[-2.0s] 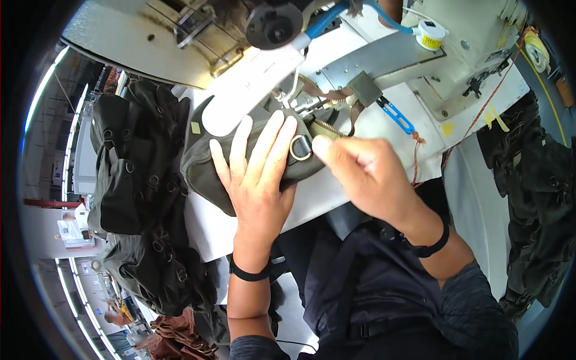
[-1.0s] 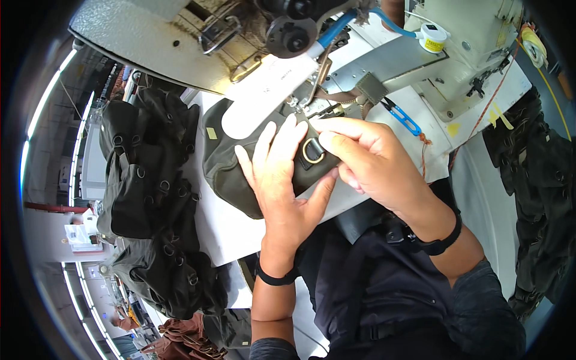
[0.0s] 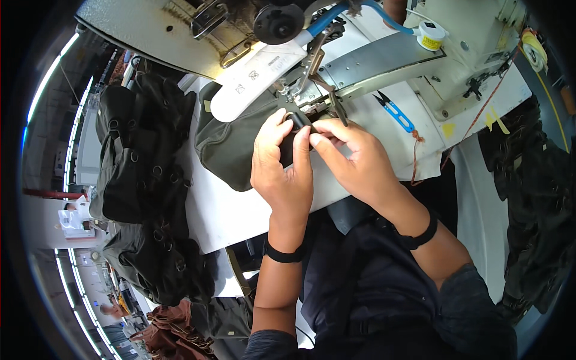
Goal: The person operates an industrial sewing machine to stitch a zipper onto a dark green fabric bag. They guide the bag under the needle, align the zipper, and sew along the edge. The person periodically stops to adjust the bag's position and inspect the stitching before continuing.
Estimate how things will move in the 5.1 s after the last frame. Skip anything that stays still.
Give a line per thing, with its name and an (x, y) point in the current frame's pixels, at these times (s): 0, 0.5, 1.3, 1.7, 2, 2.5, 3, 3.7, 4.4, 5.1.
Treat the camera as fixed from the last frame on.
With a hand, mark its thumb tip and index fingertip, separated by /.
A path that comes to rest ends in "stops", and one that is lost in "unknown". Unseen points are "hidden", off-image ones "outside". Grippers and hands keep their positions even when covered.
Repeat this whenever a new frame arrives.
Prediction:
dark green fabric bag with zipper: (248, 144) (237, 142) (235, 133) (243, 121) (243, 120) (246, 137) (236, 134) (236, 126) (230, 101) (236, 108)
left hand: (300, 130)/(290, 123) (293, 124)/(286, 122) (276, 116)/(268, 108) (281, 151)/(285, 133) (280, 148)/(285, 129) (316, 168)/(297, 132) (313, 160)/(297, 143) (315, 147)/(302, 117) (281, 139)/(293, 119) (286, 144)/(293, 115)
right hand: (317, 139)/(315, 132) (312, 123)/(312, 130) (364, 119)/(355, 100) (324, 136)/(314, 116) (312, 143)/(311, 127) (318, 145)/(309, 142) (315, 125)/(302, 121) (317, 107)/(323, 129) (333, 92)/(319, 84) (319, 110)/(313, 99)

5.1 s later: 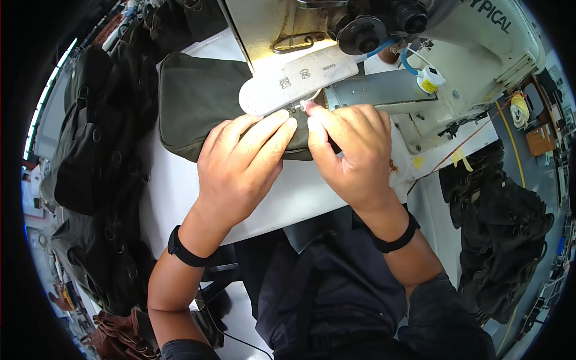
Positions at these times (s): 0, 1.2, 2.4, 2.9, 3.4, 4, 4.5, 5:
dark green fabric bag with zipper: (229, 103) (231, 104) (270, 90) (280, 100) (283, 100) (273, 97) (278, 100) (273, 111)
left hand: (271, 153)/(289, 126) (261, 149)/(292, 127) (286, 121)/(284, 113) (267, 131)/(263, 110) (301, 152)/(287, 120) (276, 136)/(283, 115) (272, 132)/(280, 113) (258, 125)/(270, 109)
right hand: (315, 125)/(314, 114) (546, 111)/(540, 84) (307, 113)/(303, 136) (301, 120)/(289, 140) (316, 124)/(323, 119) (306, 108)/(311, 110) (314, 93)/(316, 101) (313, 95)/(321, 111)

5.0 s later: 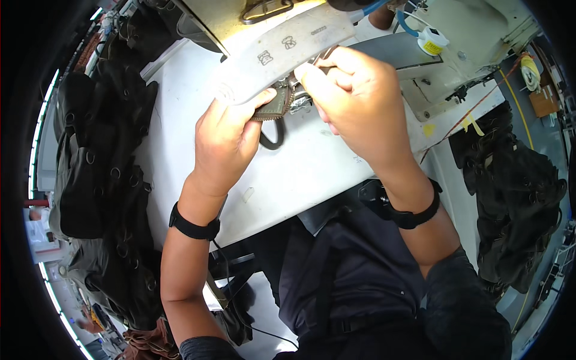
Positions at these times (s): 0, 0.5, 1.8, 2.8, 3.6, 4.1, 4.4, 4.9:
dark green fabric bag with zipper: (265, 94) (270, 86) (260, 87) (226, 58) (220, 49) (216, 47) (220, 37) (241, 38)
left hand: (252, 112)/(262, 93) (257, 123)/(271, 94) (266, 128)/(283, 103) (265, 116)/(276, 96) (272, 116)/(278, 93) (257, 112)/(268, 67) (261, 85)/(276, 59) (275, 74)/(287, 51)
right hand: (306, 70)/(318, 87) (314, 85)/(323, 93) (303, 108)/(296, 132) (532, 92)/(504, 69) unknown

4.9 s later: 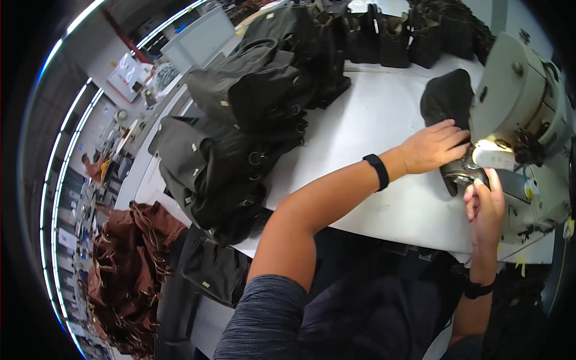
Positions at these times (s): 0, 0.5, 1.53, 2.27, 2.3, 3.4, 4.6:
dark green fabric bag with zipper: (450, 117) (442, 109) (366, 150) (361, 143) (360, 143) (339, 150) (337, 174)
blue thread snips: hidden hidden (427, 188) (417, 181) (417, 181) (470, 207) (473, 210)
left hand: (454, 153)/(468, 146) (441, 141)/(455, 129) (373, 190)/(392, 169) (368, 187)/(382, 167) (367, 187)/(381, 167) (312, 177)/(304, 166) (275, 239)/(273, 196)
right hand: (480, 182)/(478, 163) (474, 209)/(475, 194) (431, 195)/(430, 198) (412, 182)/(410, 191) (412, 182)/(410, 192) (463, 205)/(468, 204) (467, 207)/(471, 205)

